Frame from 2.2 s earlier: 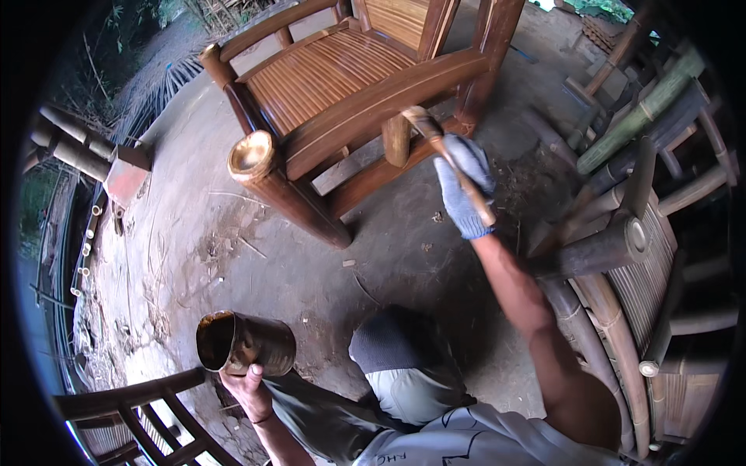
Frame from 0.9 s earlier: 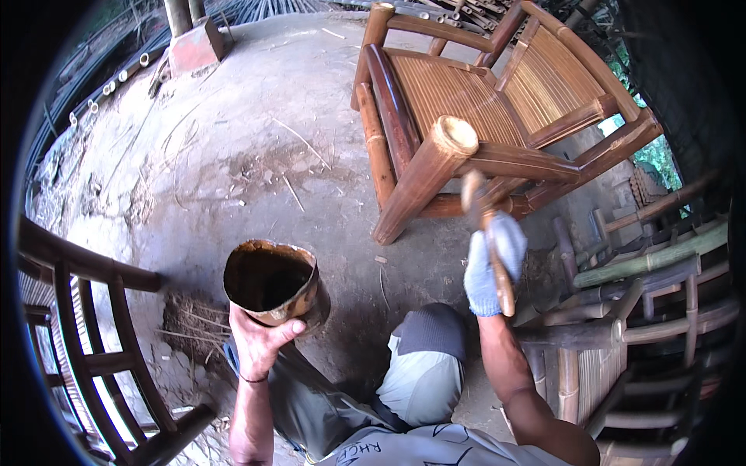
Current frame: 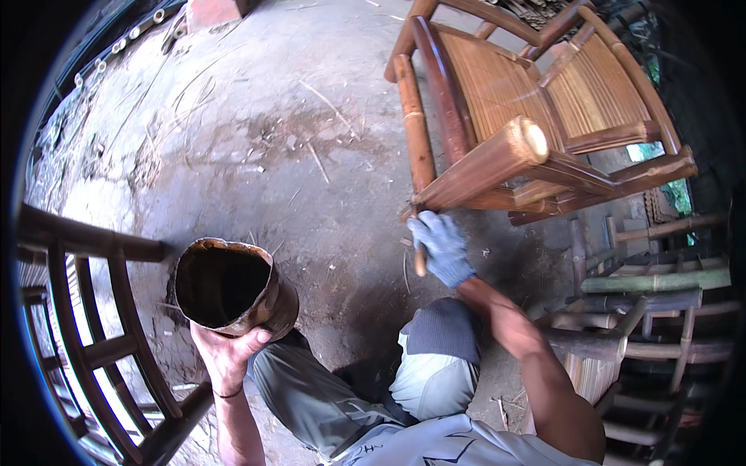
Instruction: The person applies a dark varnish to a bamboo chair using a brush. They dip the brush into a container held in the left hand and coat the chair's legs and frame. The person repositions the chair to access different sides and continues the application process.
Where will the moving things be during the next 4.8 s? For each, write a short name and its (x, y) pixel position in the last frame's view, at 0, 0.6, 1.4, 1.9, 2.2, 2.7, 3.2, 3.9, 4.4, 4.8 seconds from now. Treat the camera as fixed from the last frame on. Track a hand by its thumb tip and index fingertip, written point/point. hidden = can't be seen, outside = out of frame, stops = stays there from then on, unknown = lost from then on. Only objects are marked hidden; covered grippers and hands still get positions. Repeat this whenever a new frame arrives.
metal varnish can: (237, 291) (283, 224) (358, 158) (463, 155) (446, 125) (360, 108) hidden hidden outside (191, 44)
wooden-handled paintbrush: (416, 236) (614, 138) (706, 178) (560, 214) (519, 228) (543, 231) (595, 190) (589, 180) (502, 24) (462, 42)
left hand: (269, 333)/(220, 281) (314, 274)/(255, 208) (379, 200)/(317, 133) (519, 142)/(430, 94) (494, 129)/(415, 81) (399, 108)/(307, 68) unknown
right hand: (421, 230)/(413, 217) (604, 130)/(597, 124) (710, 178)/(711, 179) (574, 227)/(568, 222) (534, 236)/(530, 235) (541, 222)/(547, 222) (595, 184)/(592, 177) (576, 174)/(577, 181) (504, 29)/(496, 16) (463, 39)/(456, 34)

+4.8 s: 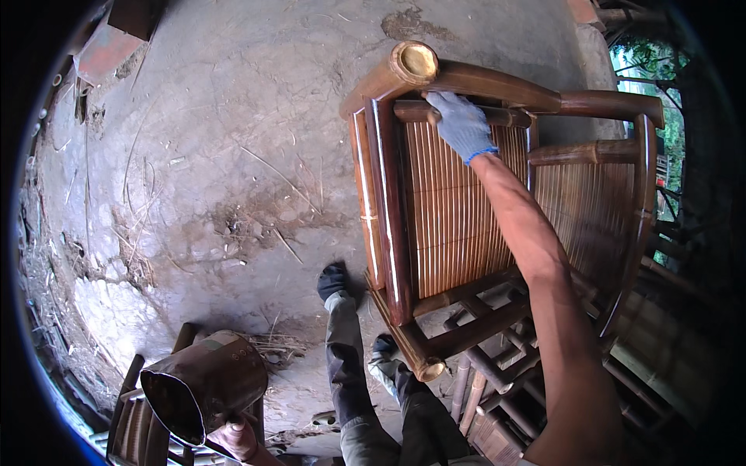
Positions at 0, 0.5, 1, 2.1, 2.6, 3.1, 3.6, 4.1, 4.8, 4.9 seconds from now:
metal varnish can: (205, 386) (207, 403) (198, 462) hidden outside outside outside outside outside outside
wooden-handled paintbrush: (434, 114) (487, 137) (411, 105) (622, 339) (533, 454) outside outside outside outside outside
left hand: (227, 415)/(199, 387) (243, 448)/(193, 398) outside/(184, 443) unknown
right hand: (435, 110)/(428, 95) (490, 144)/(488, 120) (404, 99)/(400, 90) (621, 337)/(618, 336) (538, 459)/(539, 447) outside outside outside outside outside

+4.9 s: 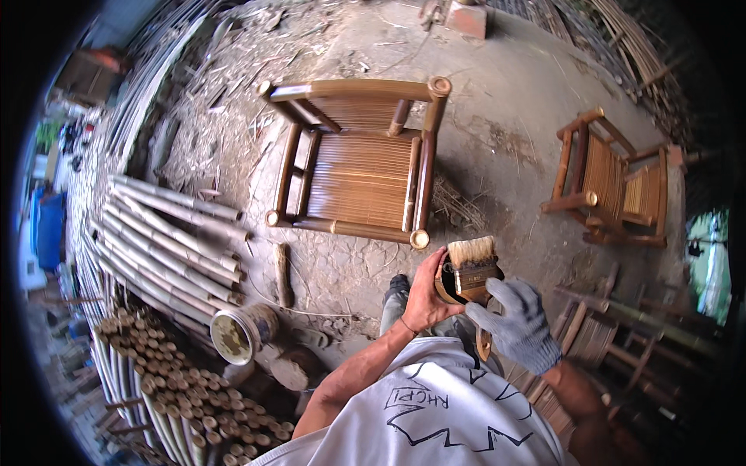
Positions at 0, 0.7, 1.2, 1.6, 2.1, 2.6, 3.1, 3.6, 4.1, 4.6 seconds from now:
metal varnish can: (464, 280) (413, 212) (361, 189) (357, 189) (348, 184) (294, 135) hidden hidden hidden hidden
wooden-handled paintbrush: (477, 285) (459, 217) (364, 167) (360, 172) (433, 191) (401, 157) (412, 134) (393, 150) (412, 144) (402, 126)
left hand: (467, 310)/(441, 250) (408, 250)/(406, 173) (349, 229)/(359, 152) (344, 229)/(356, 154) (347, 204)/(353, 171) (291, 162)/(287, 134) unknown
right hand: (493, 317)/(480, 308) (455, 233)/(473, 215) (359, 181)/(364, 159) (358, 189)/(360, 161) (454, 198)/(461, 193) (405, 155)/(407, 156) (415, 129)/(417, 130) (398, 150)/(399, 150) (410, 137)/(414, 137) (405, 124)/(412, 125)

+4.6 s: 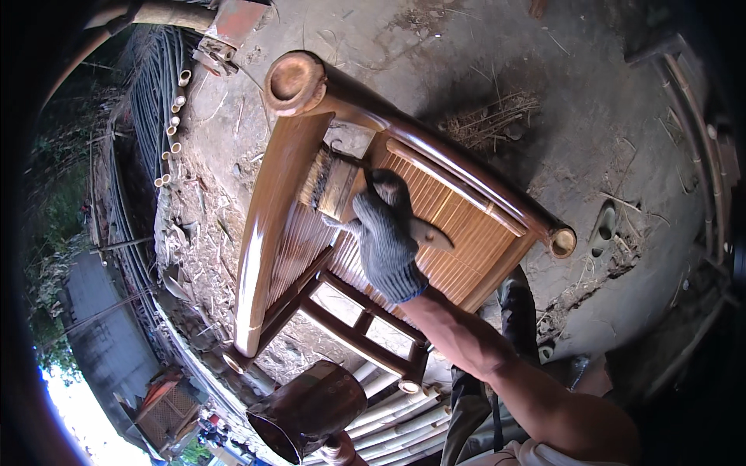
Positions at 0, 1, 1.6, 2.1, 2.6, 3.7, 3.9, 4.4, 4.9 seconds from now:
metal varnish can: hidden (350, 437) (382, 442) (396, 439) (396, 441) (356, 438) (357, 443) (343, 432) (342, 439)
wooden-handled paintbrush: (364, 203) (398, 262) (329, 280) (298, 344) (354, 283) (341, 289) (357, 257) (390, 194) (360, 254)
right hand: (361, 197)/(367, 175) (397, 262)/(395, 241) (332, 280)/(327, 280) (304, 342)/(297, 340) (356, 281)/(347, 286) (342, 284)/(335, 288) (367, 258)/(359, 262) (391, 204)/(380, 195) (354, 250)/(355, 245)

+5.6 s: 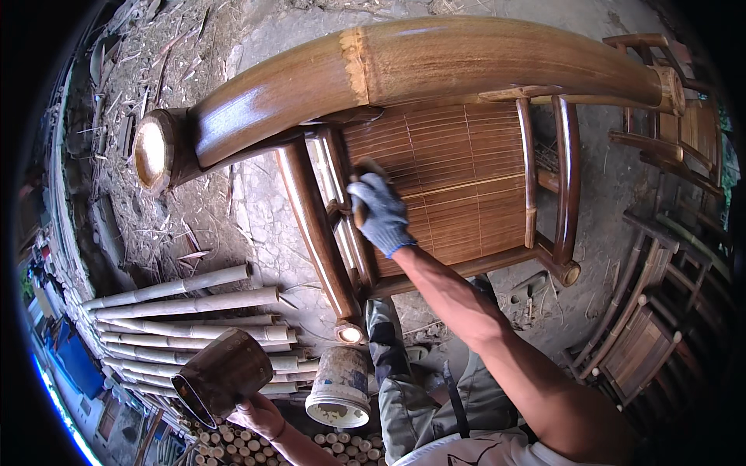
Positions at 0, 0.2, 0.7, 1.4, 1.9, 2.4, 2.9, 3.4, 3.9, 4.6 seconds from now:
metal varnish can: (223, 376) (222, 379) (226, 379) (288, 417) (292, 428) (387, 444) (607, 449) (643, 417) (607, 428) (556, 458)
wooden-handled paintbrush: (362, 192) (375, 145) (494, 168) (542, 183) (518, 176) (580, 429) (640, 456) (651, 430) (612, 438) (552, 462)
left hand: (235, 405)/(206, 384) (234, 408)/(205, 388) (239, 411)/(209, 389) (313, 448)/(259, 424) (317, 450)/(274, 431) (430, 452)/(356, 434) (597, 426)/(616, 396) (630, 410)/(646, 383) (590, 426)/(609, 416) (603, 378)/(591, 372)
right hand: (362, 191)/(358, 184) (362, 151)/(364, 143) (489, 164)/(492, 155) (541, 188)/(543, 184) (520, 182)/(522, 184) (571, 433)/(580, 431) outside (640, 442)/(655, 423) (608, 439)/(606, 444) (552, 461)/outside

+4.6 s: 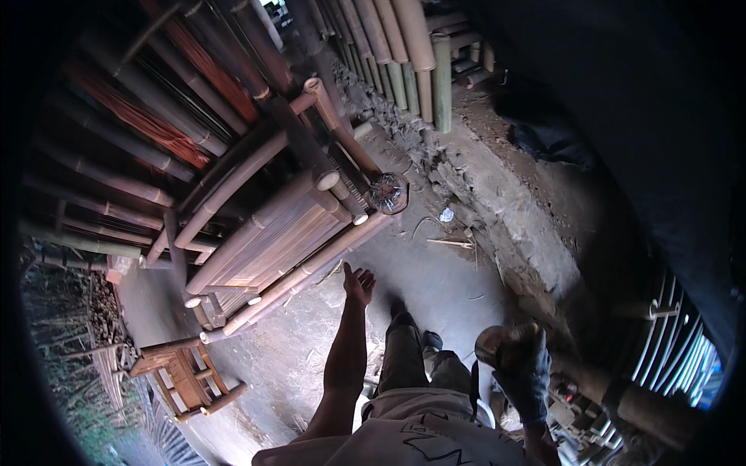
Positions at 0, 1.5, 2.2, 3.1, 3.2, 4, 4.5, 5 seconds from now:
metal varnish can: (499, 348) (541, 250) (529, 204) (528, 212) (529, 213) hidden hidden hidden
wooden-handled paintbrush: (513, 341) (566, 251) (541, 206) (539, 214) (540, 213) hidden hidden hidden
round tin with shiny crinkled top: (389, 193) (483, 179) (483, 171) (483, 171) (483, 171) hidden hidden hidden
unvarnished bamboo chair: (268, 216) (268, 216) (268, 216) (268, 216) (268, 216) (268, 216) (257, 223) (262, 284)
left hand: (344, 264)/(361, 269) (463, 177)/(463, 180) (462, 190)/(464, 201) (403, 386)/(406, 394) (407, 387)/(411, 394) (218, 329)/(229, 334) (207, 283)/(213, 289) (267, 415)/(278, 408)
right hand: (499, 373)/(541, 330) (551, 271)/(580, 242) (536, 212)/(548, 204) (537, 212)/(551, 198) (538, 211)/(552, 197) (348, 129)/(354, 121) (294, 159)/(303, 151) (247, 210)/(252, 199)

